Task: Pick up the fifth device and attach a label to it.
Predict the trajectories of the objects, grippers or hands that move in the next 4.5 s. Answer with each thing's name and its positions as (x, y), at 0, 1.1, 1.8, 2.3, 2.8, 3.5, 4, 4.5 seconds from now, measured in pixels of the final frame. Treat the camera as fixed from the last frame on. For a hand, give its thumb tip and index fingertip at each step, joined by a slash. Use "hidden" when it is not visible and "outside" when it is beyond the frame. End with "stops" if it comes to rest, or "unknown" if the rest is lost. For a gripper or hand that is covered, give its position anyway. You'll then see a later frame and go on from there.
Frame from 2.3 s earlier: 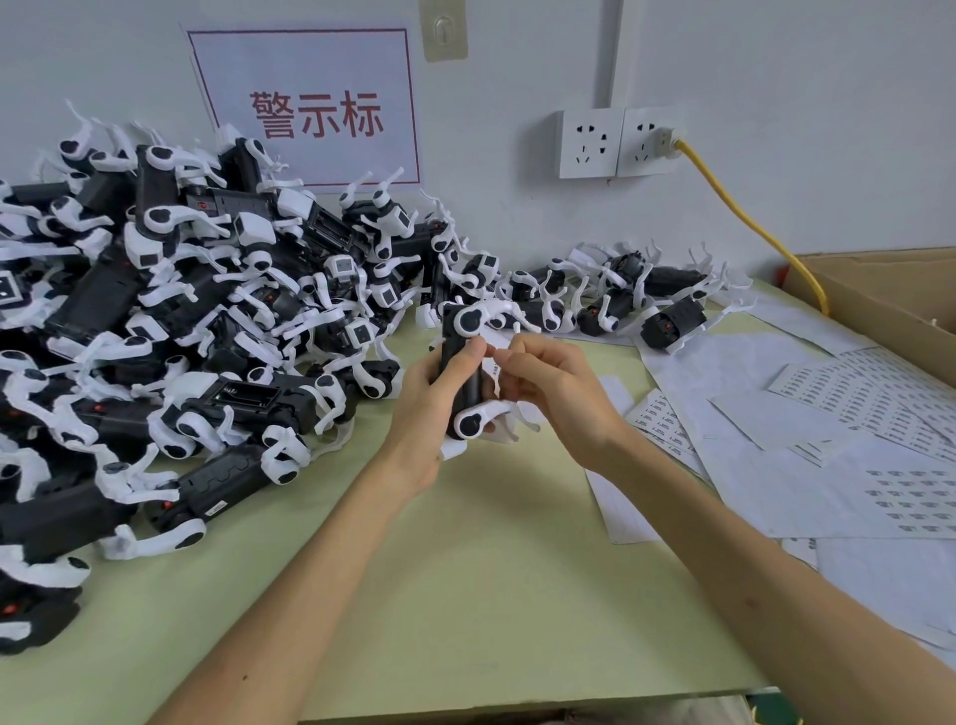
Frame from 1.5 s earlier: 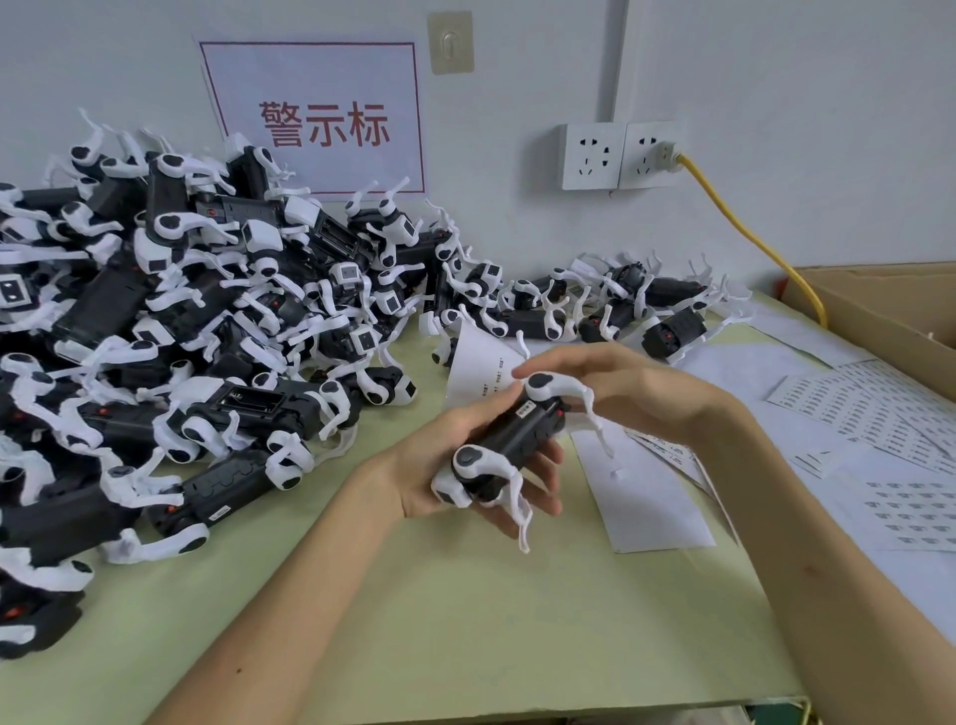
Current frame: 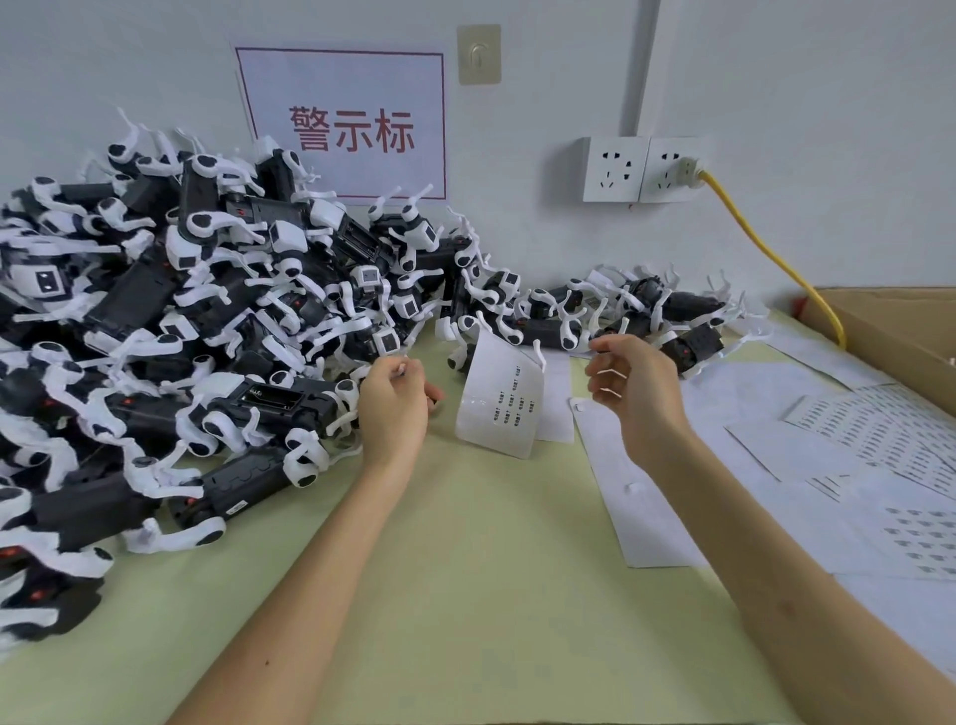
black and white robot dog toy: (385, 338) (448, 342) (483, 347) (509, 327) (563, 290) (493, 363) (509, 377) (524, 396)
small white label sheet: (502, 395) (512, 388) (522, 422) stops
left hand: (408, 367)/(420, 373) (360, 319)/(374, 327) (419, 354)/(421, 351) (429, 324)/(458, 335) (461, 344)/(490, 350) (474, 327)/(498, 341) (504, 355)/(521, 365) (512, 377)/(542, 366)
right hand: (605, 352)/(588, 350) (534, 413)/(510, 380) (506, 393)/(545, 292) (523, 376)/(541, 327) (585, 314)/(566, 335) (518, 357)/(500, 393) (514, 364)/(521, 406) (537, 349)/(509, 399)

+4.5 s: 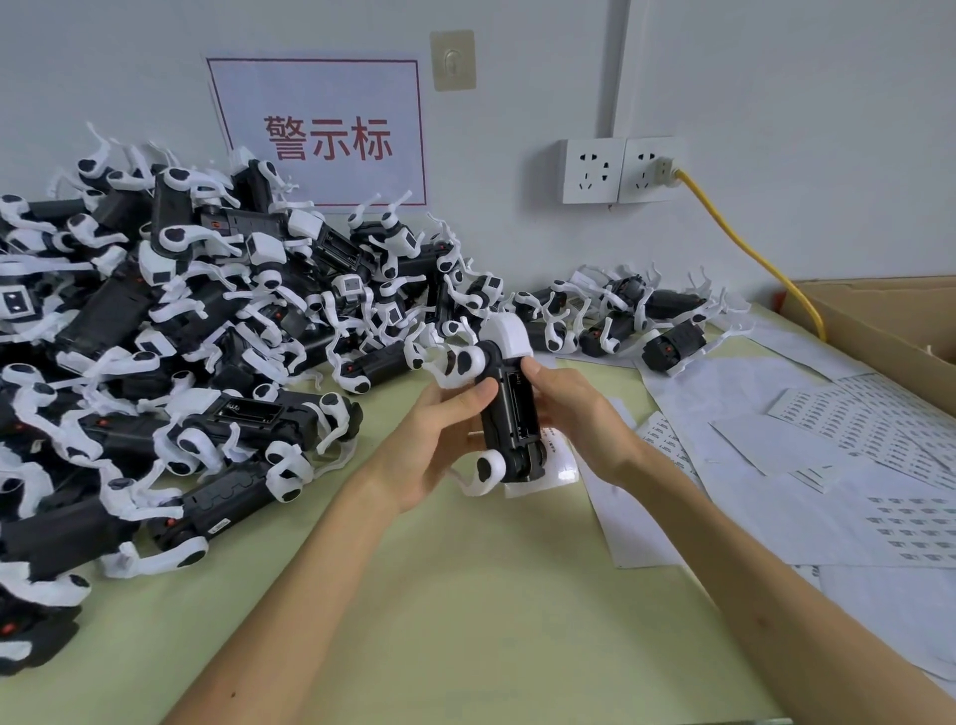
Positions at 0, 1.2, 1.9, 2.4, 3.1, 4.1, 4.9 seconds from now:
black and white robot dog toy: (508, 401) (410, 364) (438, 376) (427, 376) (453, 379) (459, 383) (448, 378)
small white label sheet: (547, 463) (513, 392) (514, 392) (511, 400) (517, 417) (517, 419) (509, 404)
left hand: (494, 382)/(525, 370) (395, 326)/(444, 351) (471, 370)/(482, 383) (453, 352)/(479, 367) (499, 382)/(508, 354) (507, 390)/(510, 358) (490, 372)/(490, 354)
right hand: (518, 353)/(494, 404) (539, 366)/(532, 343) (523, 373)/(504, 352) (497, 389)/(498, 364) (513, 383)/(519, 389) (518, 371)/(521, 378) (554, 346)/(545, 344)

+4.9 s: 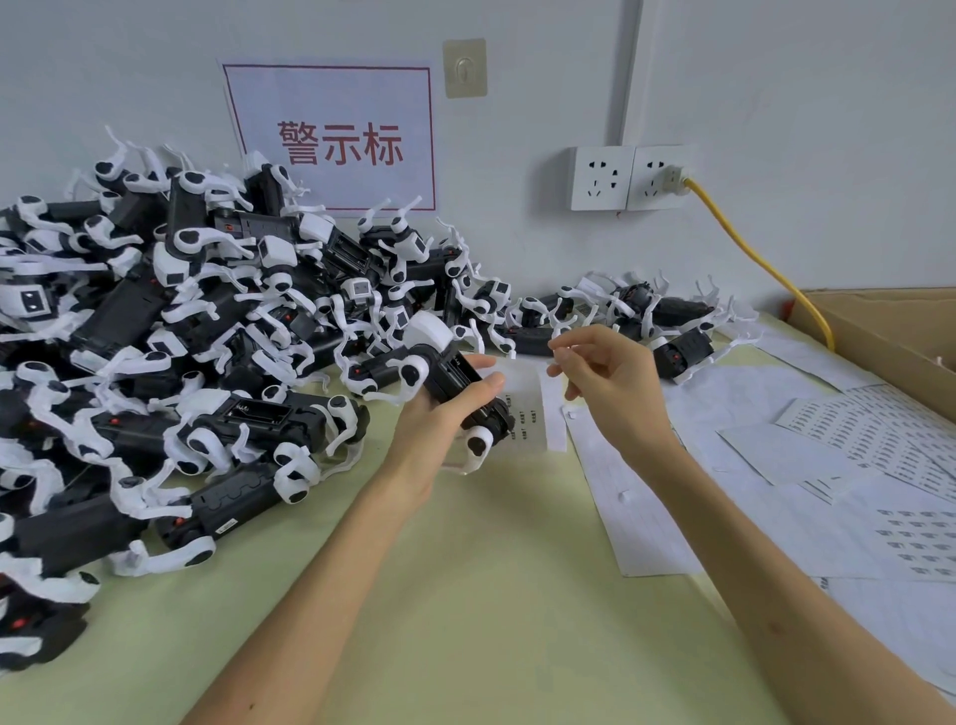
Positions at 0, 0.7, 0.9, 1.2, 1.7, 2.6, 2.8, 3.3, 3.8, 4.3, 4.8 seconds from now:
black and white robot dog toy: (456, 383) (419, 364) (447, 375) (443, 376) (444, 376) (442, 375) (439, 370) (449, 358) (514, 330) (521, 409) (489, 375)
small white label sheet: (518, 410) (505, 423) (523, 424) (523, 423) (524, 423) (524, 421) (515, 423) (500, 427) (516, 433) (434, 369) (434, 369)
left hand: (498, 378)/(497, 359) (467, 350)/(466, 348) (488, 370)/(488, 367) (485, 374)/(488, 368) (489, 374)/(491, 368) (487, 364)/(494, 359) (471, 334)/(491, 359) (436, 323)/(492, 341) (456, 342)/(507, 361) (524, 393)/(557, 408) (501, 373)/(515, 367)
right hand: (561, 352)/(552, 350) (559, 367)/(537, 321) (551, 371)/(531, 323) (553, 371)/(533, 325) (538, 369)/(527, 340) (527, 369)/(533, 374) (503, 390)/(520, 341) (496, 394)/(518, 327) (587, 324)/(558, 319) (546, 337)/(547, 316) (531, 368)/(531, 370)

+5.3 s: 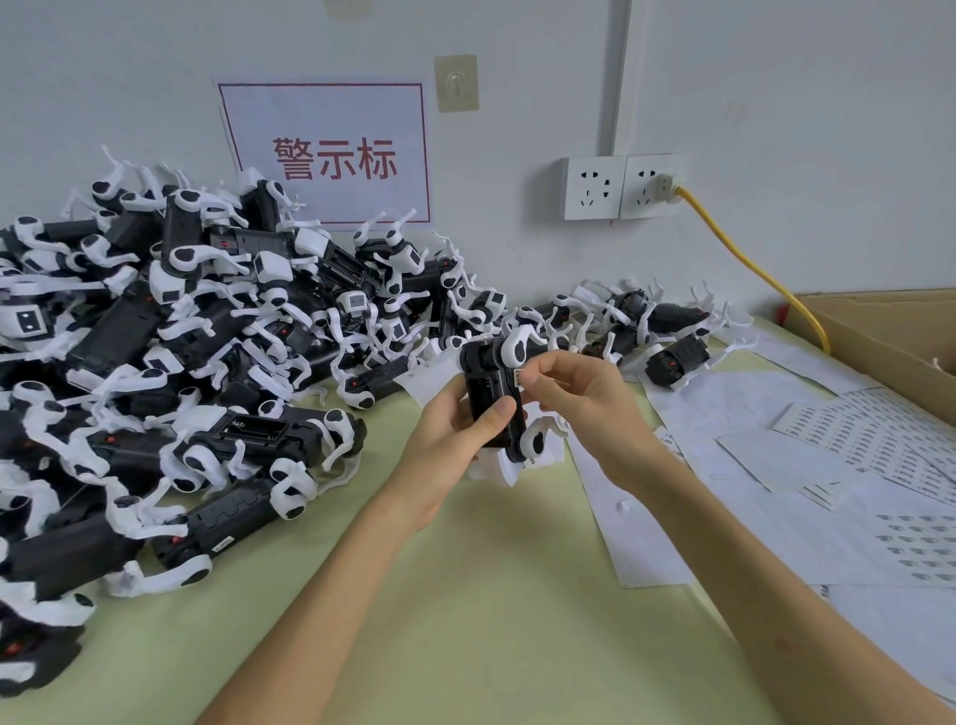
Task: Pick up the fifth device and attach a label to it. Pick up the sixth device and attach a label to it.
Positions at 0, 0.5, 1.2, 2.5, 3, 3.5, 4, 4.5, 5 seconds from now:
black and white robot dog toy: (494, 398) (496, 401) (493, 399) (503, 409) (500, 408) (496, 408) (501, 431) (540, 412) (945, 268)
left hand: (512, 398)/(511, 382) (512, 399)/(508, 381) (512, 402)/(507, 378) (513, 399)/(533, 385) (506, 394)/(534, 384) (504, 385)/(534, 380) (517, 392)/(550, 426) (479, 368)/(542, 404) (456, 368)/(493, 381)
right hand: (520, 372)/(518, 386) (518, 375)/(518, 388) (518, 377)/(519, 387) (517, 377)/(512, 397) (517, 383)/(521, 407) (516, 392)/(537, 405) (569, 364)/(539, 342) (578, 400)/(549, 410) (917, 349)/(832, 335)

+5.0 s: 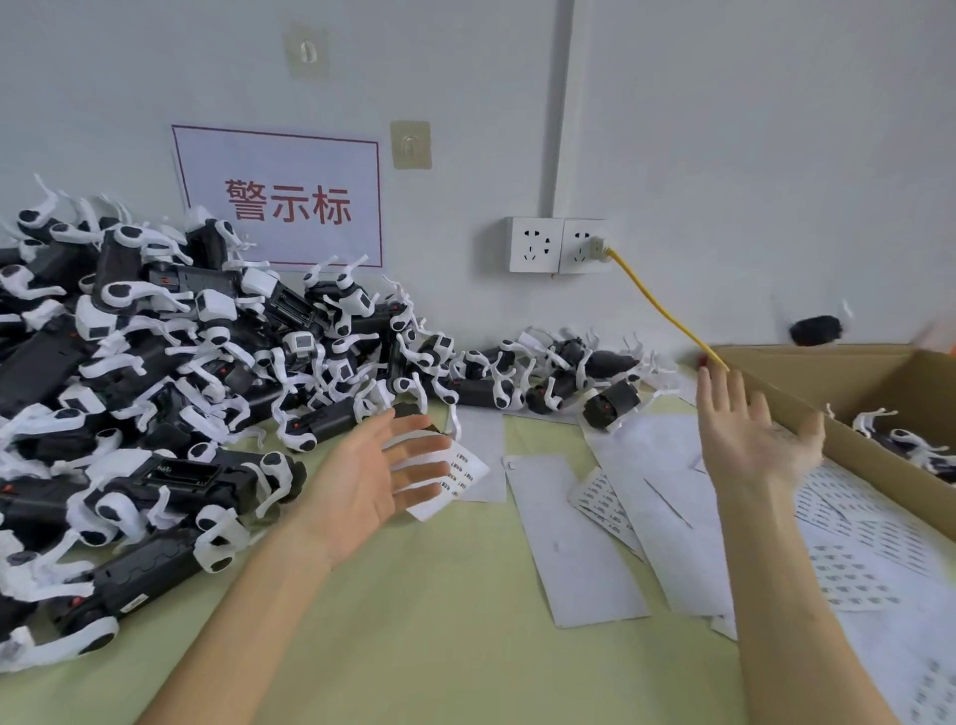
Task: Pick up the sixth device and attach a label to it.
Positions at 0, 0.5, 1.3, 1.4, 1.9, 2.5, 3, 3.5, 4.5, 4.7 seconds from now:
black and white robot dog toy: (187, 483) (187, 483) (364, 392) (412, 374) (473, 411) (453, 426) (468, 439) (448, 421) (345, 396) (343, 409)
small white label sheet: (444, 474) (444, 474) (444, 474) (444, 474) (444, 474) (444, 474) (444, 474) (444, 474) (444, 465) (474, 431)
left hand: (400, 410)/(436, 423) (270, 413)/(326, 427) (370, 399)/(400, 438) (419, 401)/(448, 452) (450, 425)/(459, 477) (454, 429)/(458, 412) (469, 449)/(465, 425) (442, 422)/(465, 410) (335, 385)/(367, 406) (348, 394)/(380, 406)
right hand: (801, 397)/(737, 383) (562, 399)/(555, 397) (514, 413)/(503, 416) (502, 414)/(487, 413) (481, 400)/(465, 400) (465, 414)/(453, 414) (467, 405)/(474, 432) (467, 416)/(453, 413) (475, 446)/(471, 418) (499, 406)/(493, 388)

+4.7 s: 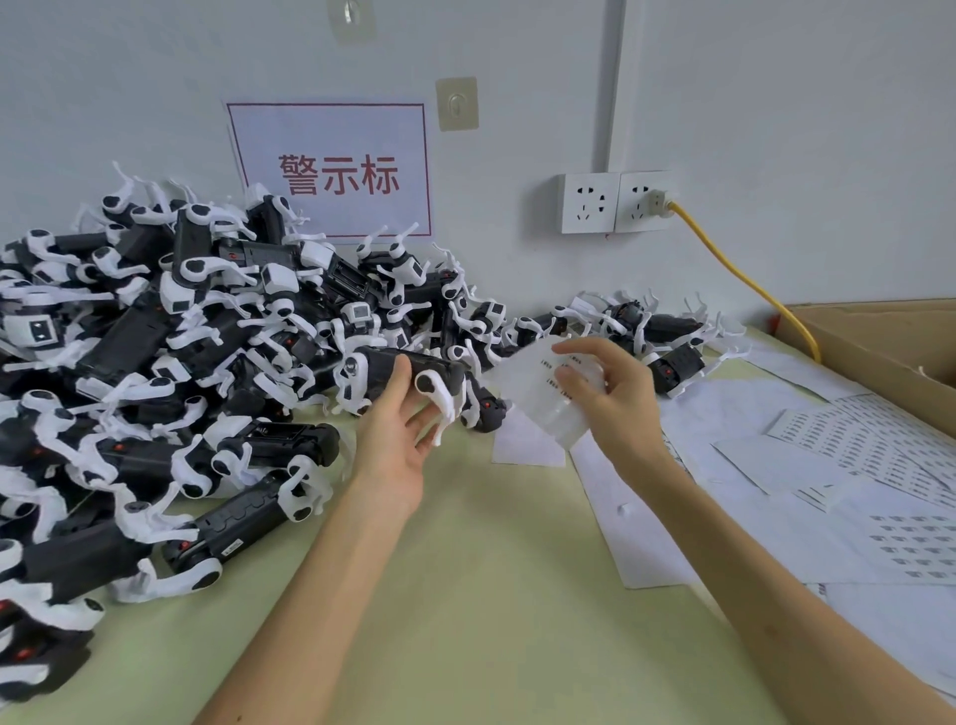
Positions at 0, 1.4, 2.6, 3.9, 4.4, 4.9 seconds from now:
black and white robot dog toy: (406, 374) (446, 384) (455, 387) (451, 381) (467, 387) (468, 387)
small white label sheet: (547, 389) (517, 395) (531, 420) (531, 430) (551, 448) (551, 448)
left hand: (409, 360)/(439, 372) (501, 400)/(486, 393) (504, 405)/(492, 376) (495, 394)/(487, 379) (519, 410)/(509, 387) (520, 421)/(509, 391)
right hand: (560, 370)/(553, 351) (507, 405)/(515, 388) (525, 393)/(521, 402) (545, 383)/(521, 347) (536, 373)/(535, 370) (527, 398)/(533, 400)

